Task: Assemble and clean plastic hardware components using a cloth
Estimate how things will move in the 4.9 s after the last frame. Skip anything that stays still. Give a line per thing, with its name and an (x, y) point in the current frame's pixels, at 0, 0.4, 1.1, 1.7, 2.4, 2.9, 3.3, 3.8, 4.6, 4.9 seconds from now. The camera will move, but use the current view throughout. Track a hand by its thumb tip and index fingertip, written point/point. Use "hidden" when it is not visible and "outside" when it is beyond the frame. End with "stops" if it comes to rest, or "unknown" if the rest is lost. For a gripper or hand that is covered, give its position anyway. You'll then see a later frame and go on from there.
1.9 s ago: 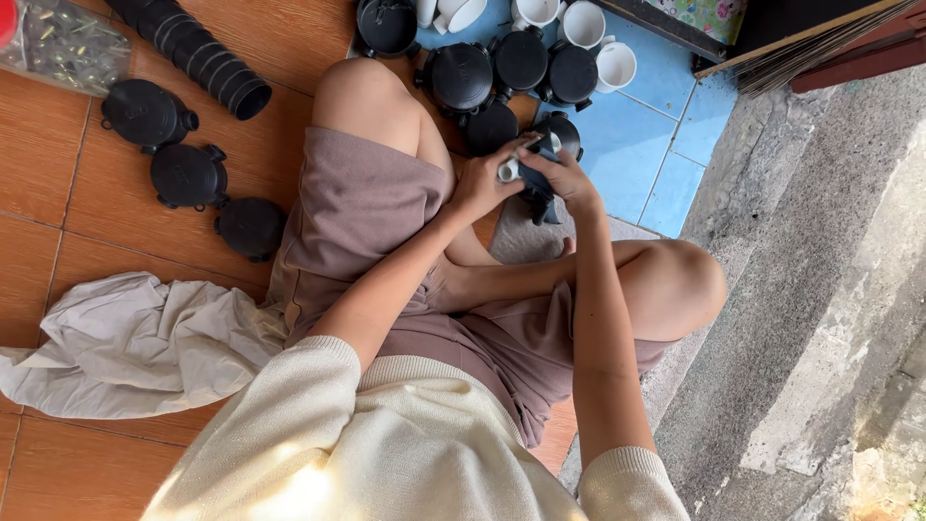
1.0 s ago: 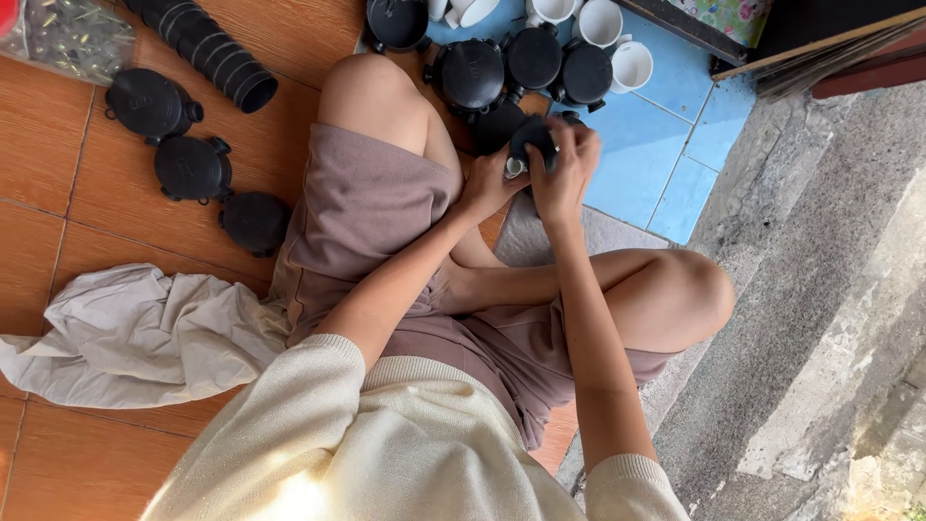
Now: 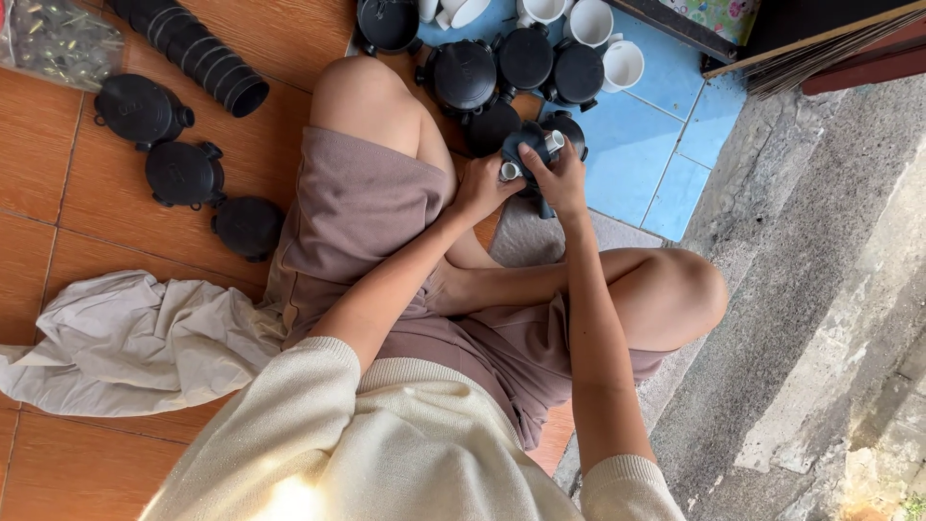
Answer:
white three-way junction box: (530, 158) (526, 155) (514, 119) (538, 104) (588, 80) (589, 62) (595, 41) (587, 60) (587, 60) (586, 52)
dark grey wiping cloth: (527, 148) (552, 138) (548, 86) (586, 62) (614, 42) (641, 12) (696, 12) (628, 35) (606, 56) (611, 56)
left hand: (528, 174)/(518, 163) (530, 171)/(527, 148) (528, 139)/(522, 118) (548, 130)/(547, 95) (596, 84)/(599, 45) (587, 57)/(584, 37) (590, 38)/(583, 31) (595, 63)/(583, 43) (596, 89)/(586, 35) (596, 84)/(588, 28)
right hand: (521, 145)/(542, 133) (558, 125)/(549, 165) (533, 94)/(547, 102) (582, 67)/(584, 75) (602, 61)/(609, 45) (617, 13)/(628, 67) (684, 9)/(667, 38) (629, 26)/(619, 23) (602, 44)/(604, 34) (603, 38)/(598, 12)

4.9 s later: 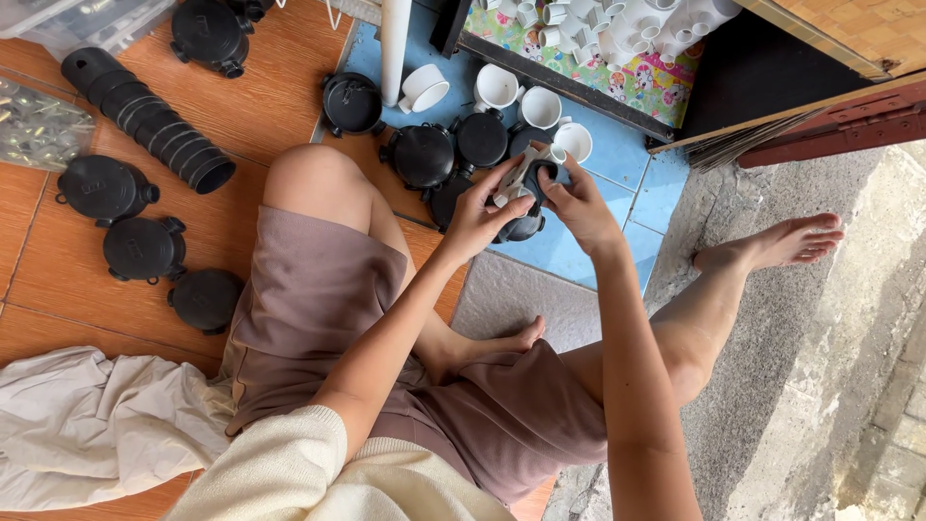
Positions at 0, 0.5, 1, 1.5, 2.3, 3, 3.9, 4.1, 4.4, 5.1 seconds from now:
white three-way junction box: (522, 175) (541, 173) (557, 180) (533, 180) (530, 168) (524, 187) (531, 191) (522, 195) (519, 187) (525, 186)
dark grey wiping cloth: (544, 179) (544, 186) (549, 199) (550, 195) (570, 194) (536, 190) (521, 205) (544, 191) (546, 195) (533, 206)
left hand: (533, 202)/(524, 154) (545, 216)/(538, 159) (546, 228)/(550, 169) (501, 174)/(530, 161) (480, 158)/(521, 172) (482, 167)/(525, 194) (487, 162)/(521, 192) (488, 161)/(524, 191) (475, 154)/(512, 180) (480, 155)/(515, 179)
right hand: (535, 166)/(530, 143) (533, 174)/(544, 142) (537, 183)/(561, 146) (550, 180)/(556, 155) (565, 167)/(580, 148) (511, 189)/(541, 148) (501, 214)/(547, 184) (526, 177)/(548, 197) (522, 204)/(534, 167) (509, 205)/(538, 177)

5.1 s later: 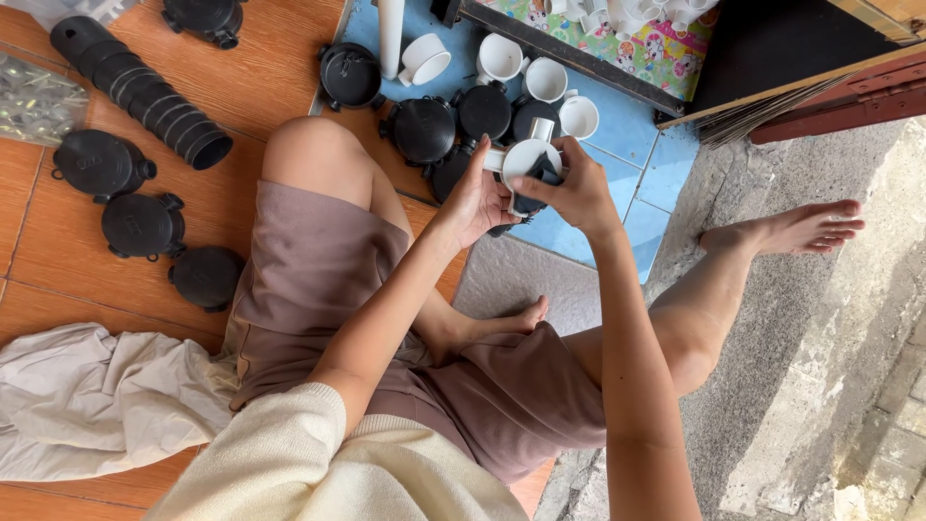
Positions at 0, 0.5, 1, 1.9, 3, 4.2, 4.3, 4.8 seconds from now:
white three-way junction box: (530, 165) (537, 160) (528, 151) (455, 165) (454, 179) (477, 171) stops
dark grey wiping cloth: (538, 185) (553, 178) (536, 184) (466, 182) (404, 217) stops
black round junction box: (203, 14) (203, 14) (203, 14) (203, 14) (203, 14) (315, 74) (319, 72) (327, 79)
left hand: (483, 132)/(520, 158) (520, 159)/(522, 165) (517, 153)/(508, 164) (357, 134)/(332, 131) (339, 69)/(337, 69) (233, 39)/outside (207, 7)/outside (247, 9)/outside
right hand: (513, 185)/(543, 155) (550, 151)/(552, 154) (554, 136)/(544, 149) (462, 140)/(468, 145) (454, 182)/(455, 157) (249, 42)/(292, 31) (257, 42)/(300, 32) (278, 20)/(299, 29)

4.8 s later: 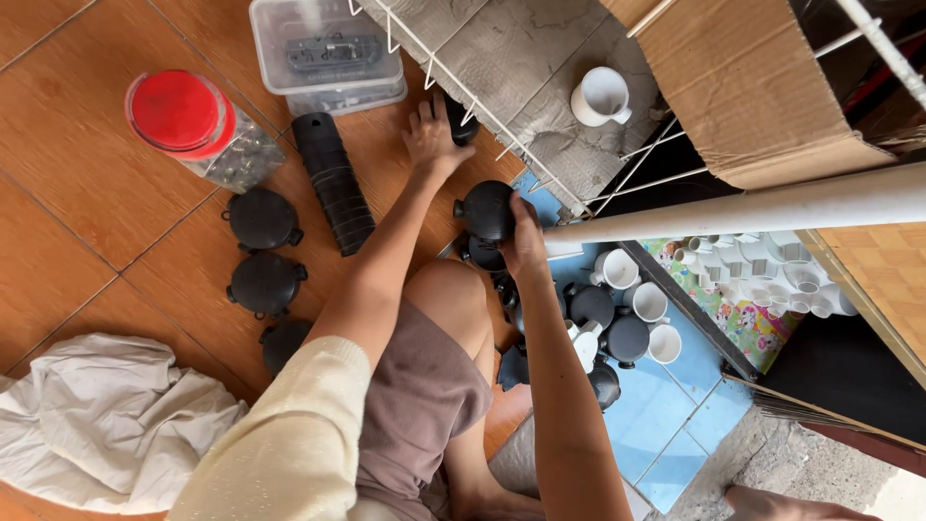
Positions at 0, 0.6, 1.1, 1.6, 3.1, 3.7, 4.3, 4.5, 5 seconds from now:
stack of black round lids: (334, 182) (334, 182) (334, 182) (334, 182) (412, 196) (433, 211) (560, 324) (571, 342) (563, 367)
black round junction box: (489, 211) (490, 254) (478, 264) (384, 273) (396, 265) (416, 262) (585, 391) (622, 402) (628, 410)
black round junction box: (459, 120) (462, 220) (456, 220) (332, 228) (359, 218) (400, 191) (563, 325) (610, 336) (602, 361)
left hand: (468, 148)/(439, 95) (465, 259)/(454, 201) (436, 254)/(443, 224) (411, 258)/(408, 244) (437, 291)/(437, 289) (422, 281)/(424, 284) (546, 305)/(542, 272) (568, 323)/(552, 269) (563, 343)/(553, 284)
right hand: (513, 189)/(513, 191) (489, 206)/(481, 223) (479, 219)/(473, 238) (338, 241)/(354, 219) (364, 226)/(395, 206) (408, 209)/(420, 198) (586, 336)/(581, 312) (633, 353)/(628, 335) (610, 364)/(618, 346)

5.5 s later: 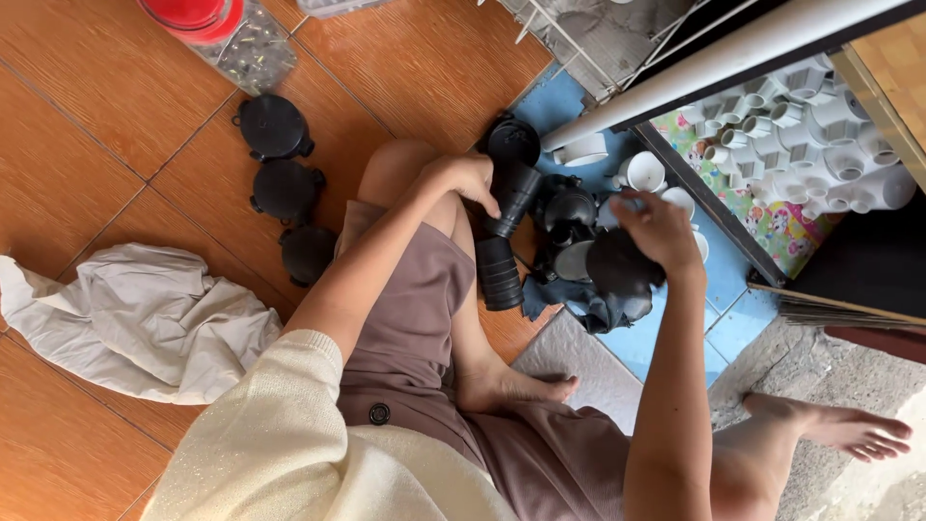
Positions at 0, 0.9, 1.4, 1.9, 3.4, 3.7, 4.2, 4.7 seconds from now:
stack of black round lids: (499, 232) (573, 256) stops
black round junction box: (273, 126) (273, 126) (375, 126) (378, 137) (539, 148) stops
black round junction box: (285, 190) (285, 190) (285, 190) (335, 193) (601, 179) stops
black round junction box: (307, 253) (307, 253) (307, 253) (307, 253) (310, 265) (308, 253) (557, 168) (627, 232)
black round junction box: (622, 265) (552, 238) stops
left hand: (498, 217)/(478, 200) (359, 122)/(308, 83) (365, 160)/(394, 107) (338, 221)/(338, 166) (320, 298)/(296, 229) (319, 278)/(298, 223) (538, 205)/(567, 113) (620, 249)/(631, 198)
right hand: (607, 209)/(619, 200) (531, 170)/(536, 174) (413, 152)/(420, 116) (373, 172)/(344, 113) (340, 290)/(298, 226) (344, 272)/(296, 214) (562, 217)/(595, 124) (628, 269)/(661, 230)

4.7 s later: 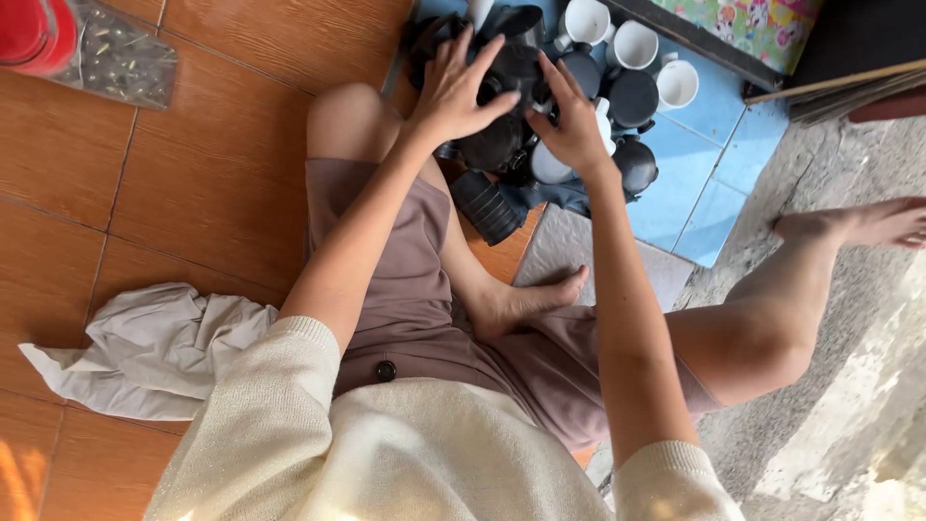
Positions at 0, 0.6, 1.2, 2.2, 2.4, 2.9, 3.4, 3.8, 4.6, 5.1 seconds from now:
white three-way junction box: (602, 127) (602, 127) (602, 127) (568, 113) (553, 130) (552, 149) (554, 164) (561, 161) (595, 94) (554, 95)
dark grey wiping cloth: (557, 194) (559, 182) (612, 200) (673, 100) (588, 109) (573, 107) (640, 82) (619, 197) (694, 94) (590, 83)
black round junction box: (553, 161) (553, 161) (557, 133) (693, 102) (693, 102) (693, 102) (693, 102) (693, 102) (693, 102) hidden
left hand: (517, 98)/(503, 37) (505, 127)/(501, 79) (551, 170)/(562, 140) (579, 86)/(585, 72) (555, 93)/(575, 108) (545, 115)/(562, 124) (559, 118)/(583, 136) (565, 104)/(590, 133) (596, 51)/(619, 38) (549, 72)/(563, 61)
right hand: (531, 115)/(541, 54) (590, 158)/(586, 159) (625, 196)/(636, 194) (674, 119)/(688, 126) (548, 142)/(565, 145) (556, 132)/(553, 139) (627, 95)/(629, 88) (593, 136)/(595, 120) (705, 59)/(686, 79) (575, 105)/(576, 94)

